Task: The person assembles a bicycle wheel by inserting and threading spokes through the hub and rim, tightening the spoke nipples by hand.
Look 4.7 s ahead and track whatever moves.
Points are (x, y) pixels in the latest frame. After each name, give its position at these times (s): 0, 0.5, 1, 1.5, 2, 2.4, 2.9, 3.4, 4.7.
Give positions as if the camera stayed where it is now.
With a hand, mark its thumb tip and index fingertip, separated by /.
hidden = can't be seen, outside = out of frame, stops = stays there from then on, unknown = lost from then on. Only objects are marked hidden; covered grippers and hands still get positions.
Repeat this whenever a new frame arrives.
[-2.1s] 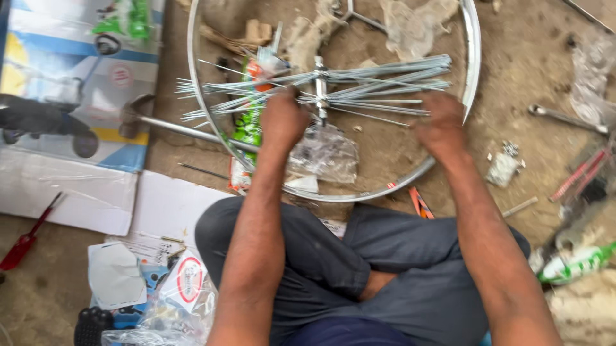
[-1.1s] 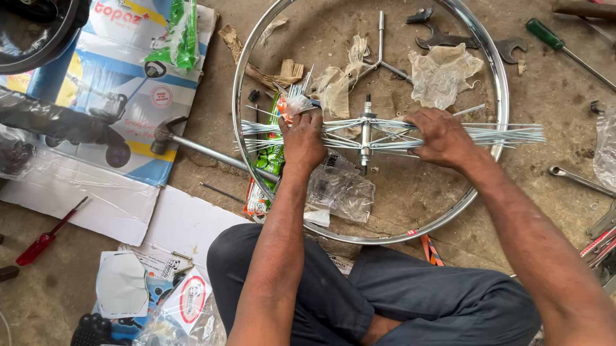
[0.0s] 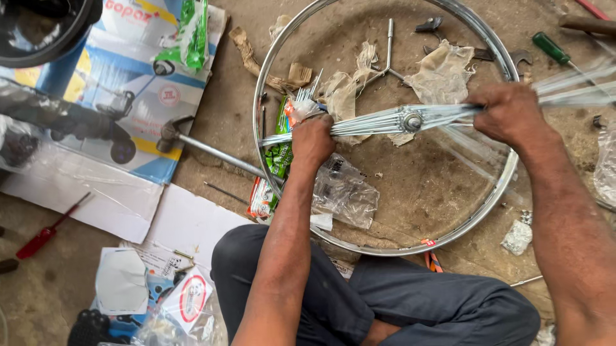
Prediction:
bicycle hub with spokes: (411, 120) (394, 117) (393, 117) (389, 113) (392, 119) (397, 118) (394, 126) (395, 127) (397, 111)
left hand: (327, 135)/(327, 128) (318, 135)/(319, 130) (306, 134)/(311, 133) (305, 133)/(309, 131) (310, 138)/(311, 133) (321, 116)/(324, 97) (352, 120)/(352, 121) (359, 127)/(363, 124) (385, 176)/(369, 162)
right hand: (472, 115)/(459, 109) (446, 129)/(444, 106) (405, 119)/(410, 113) (405, 108)/(409, 107) (476, 169)/(476, 157) (399, 208)/(388, 207) (388, 205)/(377, 206) (384, 204)/(374, 207) (394, 192)/(381, 184)

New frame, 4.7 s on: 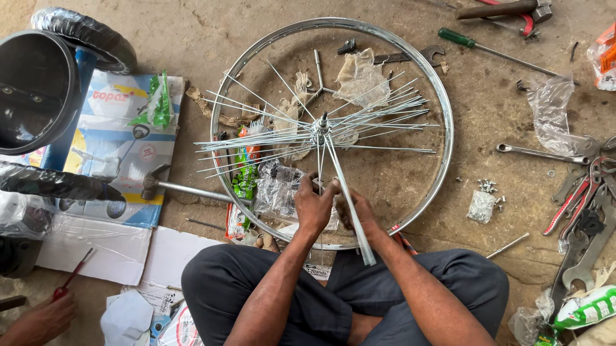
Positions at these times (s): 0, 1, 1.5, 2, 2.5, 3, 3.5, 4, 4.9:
bicycle hub with spokes: (321, 131) (325, 134) (324, 127) (327, 133) (327, 135) (329, 149) (328, 166) (333, 173) (329, 171)
chrome wheel rim: (332, 134) (332, 134) (332, 134) (332, 134) (337, 137) (342, 153) (325, 170) (325, 170) (328, 174)
left hand: (330, 186)/(316, 178) (293, 126)/(303, 118) (298, 188)/(298, 180) (333, 191)/(332, 195) (333, 259)/(322, 248) (336, 275)/(326, 273) (300, 222)/(302, 215) (299, 218)/(300, 212) (365, 287)/(363, 268)
right hand: (341, 197)/(333, 195) (343, 215)/(342, 217) (345, 207)/(343, 204) (343, 219)/(336, 220) (342, 223)/(343, 219) (351, 232)/(353, 226) (357, 248)/(357, 240) (351, 252)/(351, 241) (369, 241)/(367, 232)

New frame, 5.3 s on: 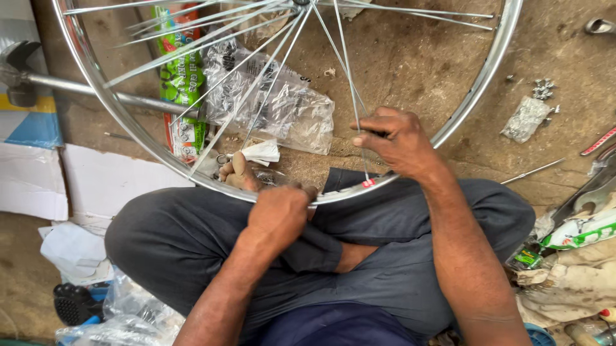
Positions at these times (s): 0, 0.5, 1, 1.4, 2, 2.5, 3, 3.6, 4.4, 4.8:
bicycle hub with spokes: (302, 3) outside outside outside outside outside outside outside outside outside
chrome wheel rim: (287, 12) (278, 3) (280, 2) (272, 1) outside outside outside outside outside outside
handful of silver spoke nipples: (543, 89) (543, 89) (543, 89) (543, 89) (543, 89) (543, 89) (543, 89) (543, 89) (564, 82) (543, 95)
left hand: (303, 204)/(310, 199) (358, 168)/(350, 160) (369, 153)/(358, 158) (370, 154)/(358, 159) (371, 154)/(361, 161) (370, 153)/(360, 158) (368, 154)/(357, 162) (367, 138)/(353, 150) (372, 140)/(356, 155) (370, 126)/(356, 145)
right hand: (355, 143)/(355, 128) (345, 135)/(345, 120) (350, 131)/(348, 114) (369, 125)/(368, 108) (387, 119)/(380, 111) (385, 112)/(381, 103) (388, 116)/(386, 104) (513, 110)/(548, 93) (529, 99)/(534, 73) (535, 96)/(531, 85)

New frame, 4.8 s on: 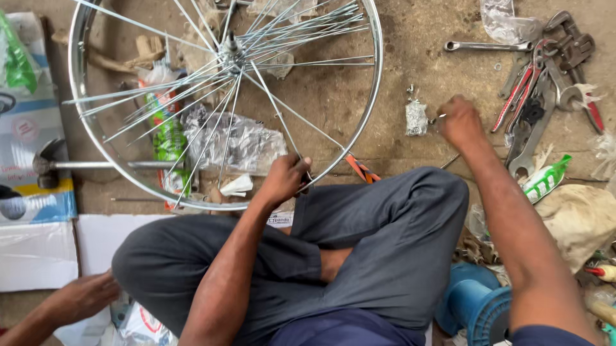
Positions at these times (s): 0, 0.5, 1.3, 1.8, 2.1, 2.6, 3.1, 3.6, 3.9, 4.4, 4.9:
bicycle hub with spokes: (231, 56) (230, 53) (228, 55) (216, 54) (220, 54) (219, 50) (219, 49) (220, 51) (218, 50) (216, 46) (225, 54)
chrome wheel rim: (226, 62) (219, 62) (210, 58) (209, 59) (212, 57) (213, 53) (215, 51) (216, 53) (214, 52) (211, 46) (224, 53)
handful of silver spoke nipples: (447, 115) (518, 101) (324, 201) (317, 200) (316, 196) (318, 190) (314, 196) (311, 198) (310, 197) (343, 184) (363, 183)
left hand: (311, 160)/(306, 177) (307, 154)/(306, 168) (312, 157)/(305, 169) (307, 157)/(299, 169) (307, 156)/(300, 168) (310, 156)/(301, 167) (309, 156)/(300, 168) (308, 155)/(300, 167) (307, 154)/(299, 166) (313, 160)/(295, 157) (343, 147)/(337, 139)
right hand: (449, 118)/(443, 112) (545, 86)/(528, 85) (324, 190)/(325, 185) (317, 185)/(318, 179) (318, 183)/(321, 178) (327, 174)/(320, 170) (330, 169)/(312, 167) (329, 169)/(311, 167) (327, 166)/(308, 169) (342, 173)/(345, 162) (370, 162)/(370, 162)

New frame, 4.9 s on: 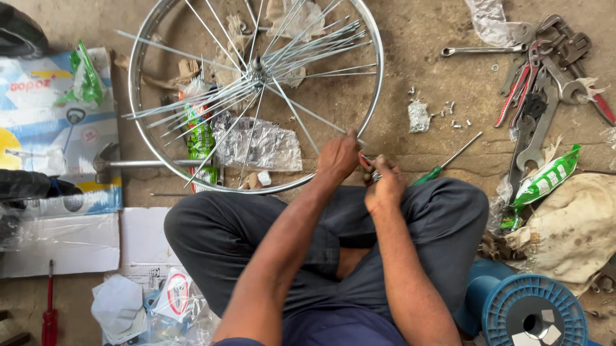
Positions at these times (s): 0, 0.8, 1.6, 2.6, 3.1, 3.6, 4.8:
bicycle hub with spokes: (257, 74) (253, 72) (249, 72) (249, 72) (250, 74) (251, 68) (243, 58)
chrome wheel rim: (256, 73) (249, 75) (243, 73) (243, 73) (241, 72) (260, 71) (264, 65)
handful of silver spoke nipples: (375, 176) (332, 195) (327, 194) (323, 193) (329, 193) (396, 165) (409, 118)
left hand: (356, 145)/(350, 139) (314, 176)/(307, 160) (310, 173)/(306, 162) (310, 171)/(309, 159) (306, 170)/(311, 156) (318, 186)/(310, 178) (314, 77)/(292, 57)
right hand: (381, 158)/(381, 158) (329, 184)/(329, 181) (331, 176)/(326, 171) (334, 168)/(319, 167) (331, 172)/(328, 170) (400, 152)/(405, 145) (408, 107)/(412, 100)

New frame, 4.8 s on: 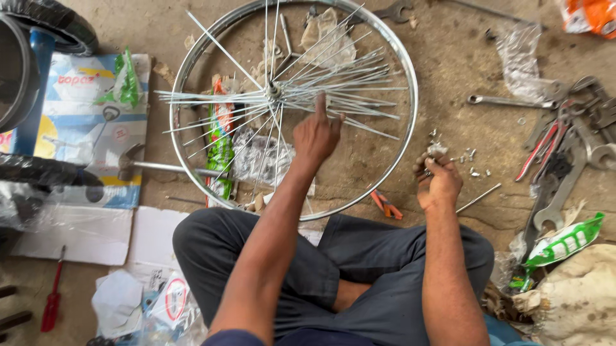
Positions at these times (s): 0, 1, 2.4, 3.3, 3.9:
chrome wheel rim: (294, 106) (294, 106) (294, 106) (279, 99) (268, 95)
handful of silver spoke nipples: (428, 171) (415, 170) (408, 173) (384, 203) (337, 220)
left hand: (338, 120)/(320, 98) (315, 126)/(301, 124) (322, 143)/(325, 143) (331, 185)/(329, 189) (331, 180)/(325, 183)
right hand: (429, 161)/(433, 154) (416, 157)/(419, 153) (407, 156)/(407, 155) (387, 187)/(385, 185) (336, 206)/(337, 202)

